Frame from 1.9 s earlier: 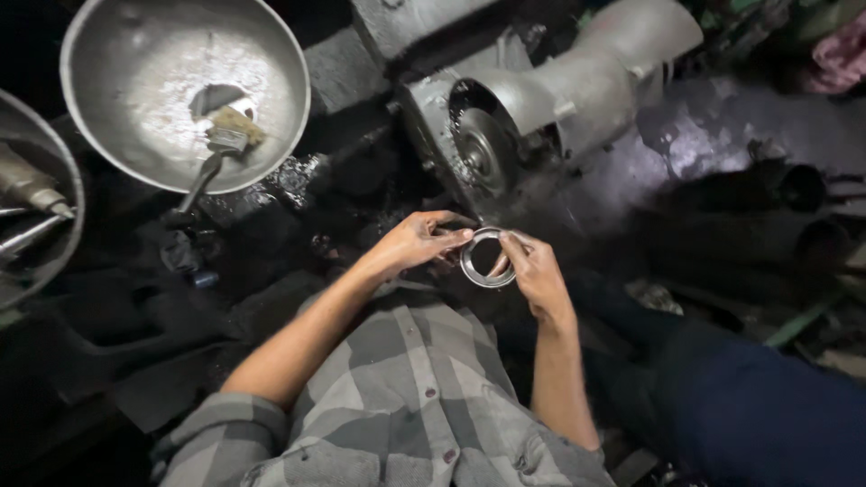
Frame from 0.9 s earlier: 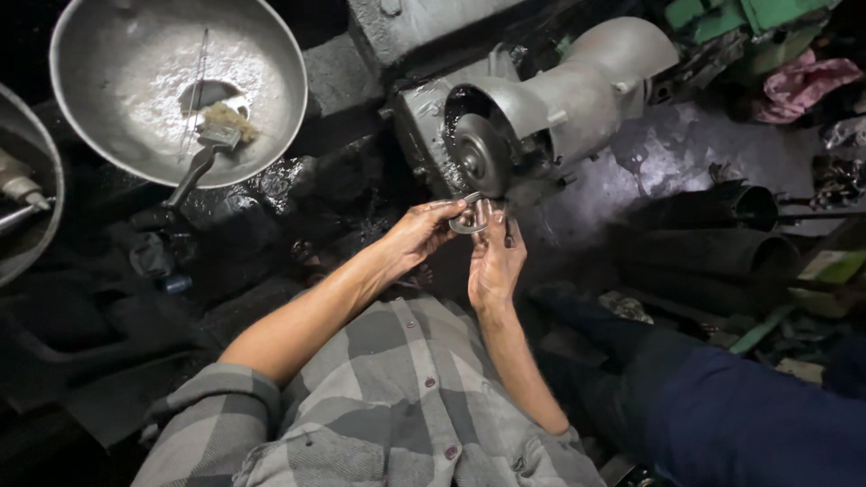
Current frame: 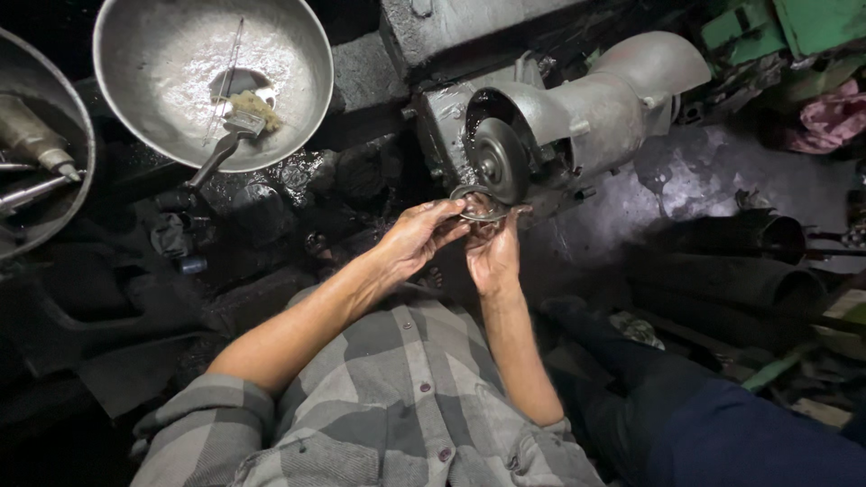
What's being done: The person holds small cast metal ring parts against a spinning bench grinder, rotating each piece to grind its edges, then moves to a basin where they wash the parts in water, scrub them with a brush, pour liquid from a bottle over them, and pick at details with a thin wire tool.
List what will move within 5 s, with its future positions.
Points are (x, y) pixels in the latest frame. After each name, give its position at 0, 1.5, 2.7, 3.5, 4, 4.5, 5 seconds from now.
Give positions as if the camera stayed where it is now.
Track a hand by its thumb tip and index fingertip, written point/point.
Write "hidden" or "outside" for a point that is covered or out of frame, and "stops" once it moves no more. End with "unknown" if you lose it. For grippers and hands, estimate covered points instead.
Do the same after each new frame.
small metal ring: (479, 204) (487, 219) (456, 218) (480, 220) (478, 211) (476, 208) (458, 211)
left hand: (455, 203)/(462, 206) (470, 206)/(478, 214) (445, 217)/(454, 223) (465, 202)/(473, 215) (459, 200)/(468, 209) (456, 201)/(469, 210) (443, 215)/(452, 223)
right hand: (520, 204)/(480, 195) (523, 223)/(500, 214) (488, 226)/(476, 219) (514, 223)/(494, 212) (512, 216)/(490, 210) (494, 208)/(475, 201) (474, 205)/(453, 197)

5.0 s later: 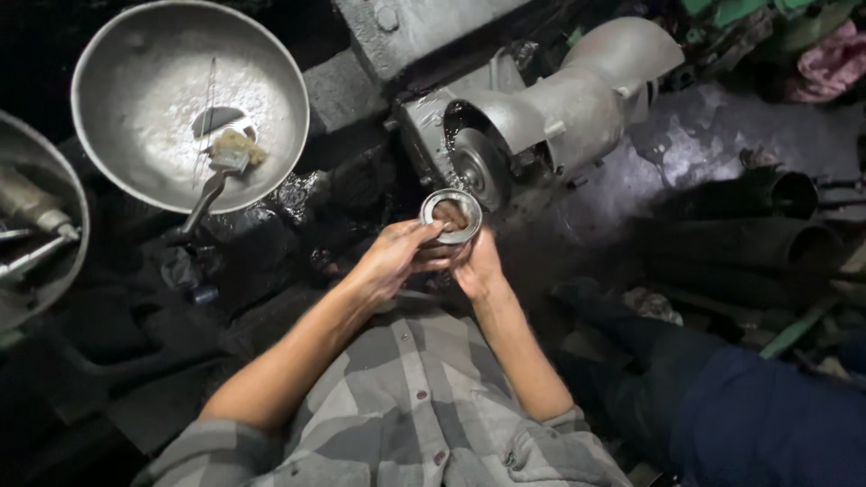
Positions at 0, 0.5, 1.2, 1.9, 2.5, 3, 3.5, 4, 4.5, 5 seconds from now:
small metal ring: (451, 216) (407, 240) (498, 300) (552, 296) hidden hidden hidden (443, 361) (413, 427) outside
left hand: (436, 223)/(446, 229) (396, 241)/(406, 236) (489, 264)/(523, 276) (552, 261)/(559, 286) (552, 55)/(563, 81) (529, 50)/(533, 59) unknown
right hand: (466, 208)/(444, 202) (436, 248)/(424, 242) (496, 333)/(501, 319) (620, 279)/(614, 268) (656, 92)/(640, 83) outside outside (596, 127)/(574, 140) (498, 343)/(476, 339) (297, 239)/(282, 236)

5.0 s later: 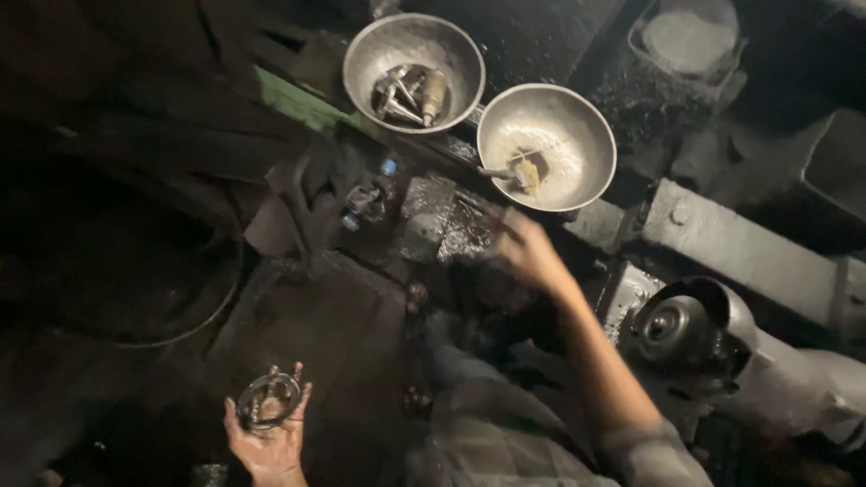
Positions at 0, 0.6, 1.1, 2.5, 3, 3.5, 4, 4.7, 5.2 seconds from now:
small metal ring: (268, 400) (281, 209) (360, 90) (418, 61) (413, 64) (408, 75) (403, 69) (408, 82) (406, 82)
black-handled brush: (507, 174) (524, 184) (472, 94) (438, 102) (474, 90) (459, 83) (440, 87) (427, 70) (445, 60)
left hand: (224, 404)/(265, 374) (245, 197)/(283, 190) (340, 62)/(376, 75) (417, 35)/(445, 48) (412, 33)/(439, 42) (407, 44)/(418, 55) (393, 35)/(406, 50) (399, 44)/(435, 73) (397, 53)/(419, 63)
right hand: (494, 242)/(489, 233) (525, 186)/(529, 173) (455, 95)/(458, 84) (436, 105)/(435, 82) (444, 94)/(451, 87) (444, 98)/(445, 85) (436, 96)/(439, 81) (424, 67)/(427, 58) (423, 57)/(432, 53)

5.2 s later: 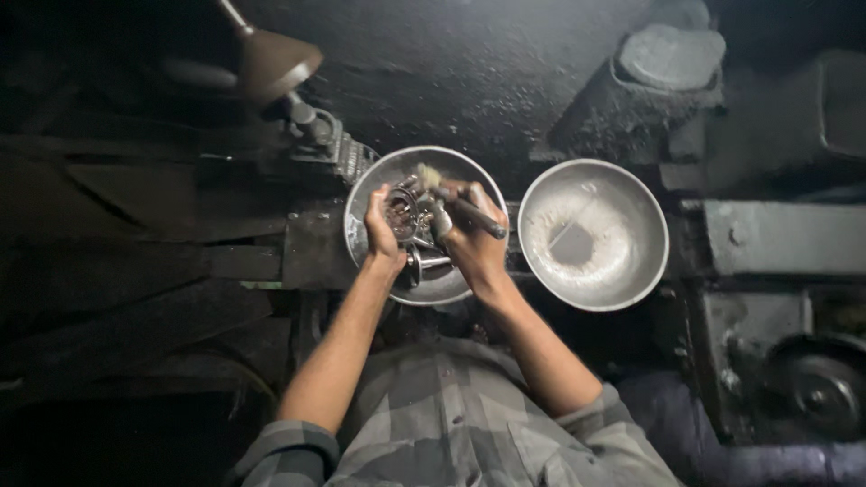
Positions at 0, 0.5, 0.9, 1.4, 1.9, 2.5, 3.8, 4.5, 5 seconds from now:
small metal ring: (401, 211) (407, 204) (410, 206) (389, 218) (389, 219) (375, 212) (445, 227) (423, 206) (443, 222)
black-handled brush: (463, 206) (429, 218) (456, 213) (469, 204) (440, 224) hidden hidden hidden hidden
small plastic squeeze bottle with nozzle: (441, 223) (441, 223) (441, 223) (441, 223) (440, 217) (440, 213) (500, 179) (483, 195) (484, 189)
left hand: (379, 189)/(402, 183) (385, 173)/(424, 173) (386, 181)/(415, 183) (371, 181)/(389, 188) (366, 193)/(381, 187) (342, 179)/(389, 166) (426, 187)/(468, 202) (405, 170)/(440, 171) (426, 181)/(458, 192)
right hand: (436, 211)/(444, 202) (438, 227)/(431, 209) (442, 227)/(444, 217) (455, 230)/(449, 217) (456, 234)/(442, 219) (431, 221)/(456, 205) (492, 193)/(495, 162) (476, 212)/(475, 184) (474, 203)/(481, 173)

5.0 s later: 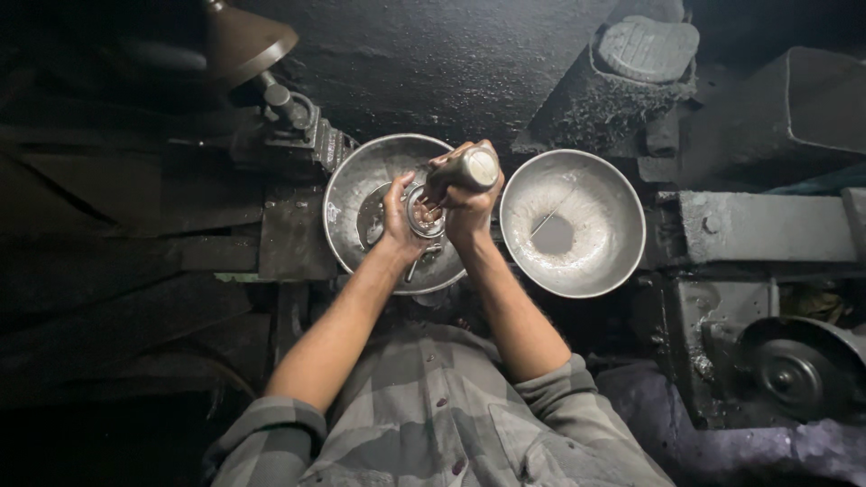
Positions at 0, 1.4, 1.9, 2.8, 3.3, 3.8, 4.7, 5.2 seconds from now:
small metal ring: (425, 212) (430, 208) (431, 211) (427, 199) (398, 169) (375, 186) hidden hidden
small plastic squeeze bottle with nozzle: (464, 173) (491, 193) (527, 178) (498, 185) (514, 165) (463, 193) (446, 186) (446, 186)
left hand: (407, 171)/(440, 182) (410, 168)/(440, 183) (406, 174)/(453, 193) (403, 166)/(450, 172) (419, 173)/(419, 172) (388, 175)/(382, 170) (394, 218)/(383, 192) (357, 174)/(402, 193)
right hand: (455, 190)/(462, 159) (480, 217)/(487, 177) (507, 202)/(521, 165) (484, 205)/(491, 173) (499, 189)/(507, 151) (449, 199)/(475, 170) (405, 214)/(389, 197) (379, 216)/(369, 185)

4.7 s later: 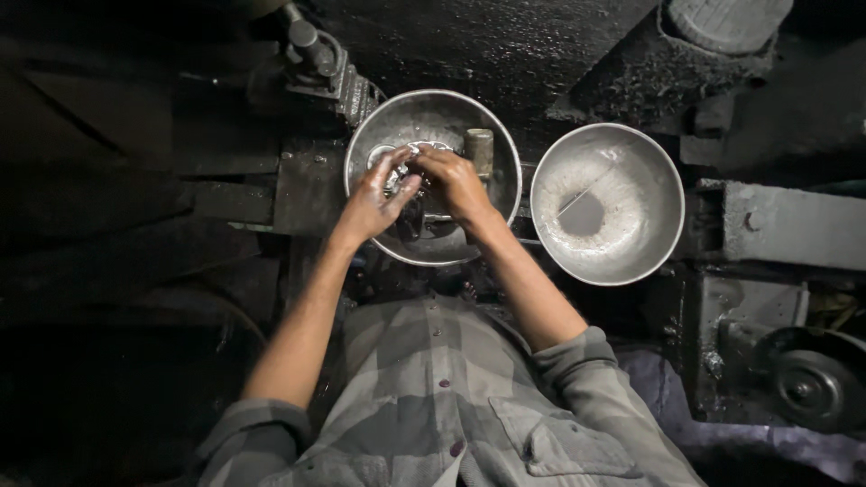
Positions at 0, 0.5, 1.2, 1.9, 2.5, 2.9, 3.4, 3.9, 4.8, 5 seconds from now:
black-handled brush: hidden hidden (455, 185) (461, 122) (452, 151) (434, 155) (447, 142) (457, 139) (465, 202) (437, 245)
metal disc with central stem: hidden (399, 177) (361, 158) (409, 168) (410, 186) (415, 197) (419, 204) (423, 197) (389, 163) (385, 166)
left hand: (417, 182)/(408, 152) (382, 130)/(427, 155) (331, 125)/(380, 113) (387, 139)/(418, 136) (406, 139)/(432, 141) (400, 157)/(433, 159) (399, 167)/(435, 162) (394, 152)/(433, 143) (359, 133)/(394, 119) (367, 122)/(403, 125)
right hand: (428, 178)/(413, 158) (401, 179)/(394, 144) (464, 209)/(453, 184) (435, 134)/(449, 130) (441, 165)/(433, 153) (438, 183)/(418, 163) (437, 163)/(429, 157) (455, 160)/(452, 149) (467, 216)/(449, 191) (454, 216)/(444, 193)

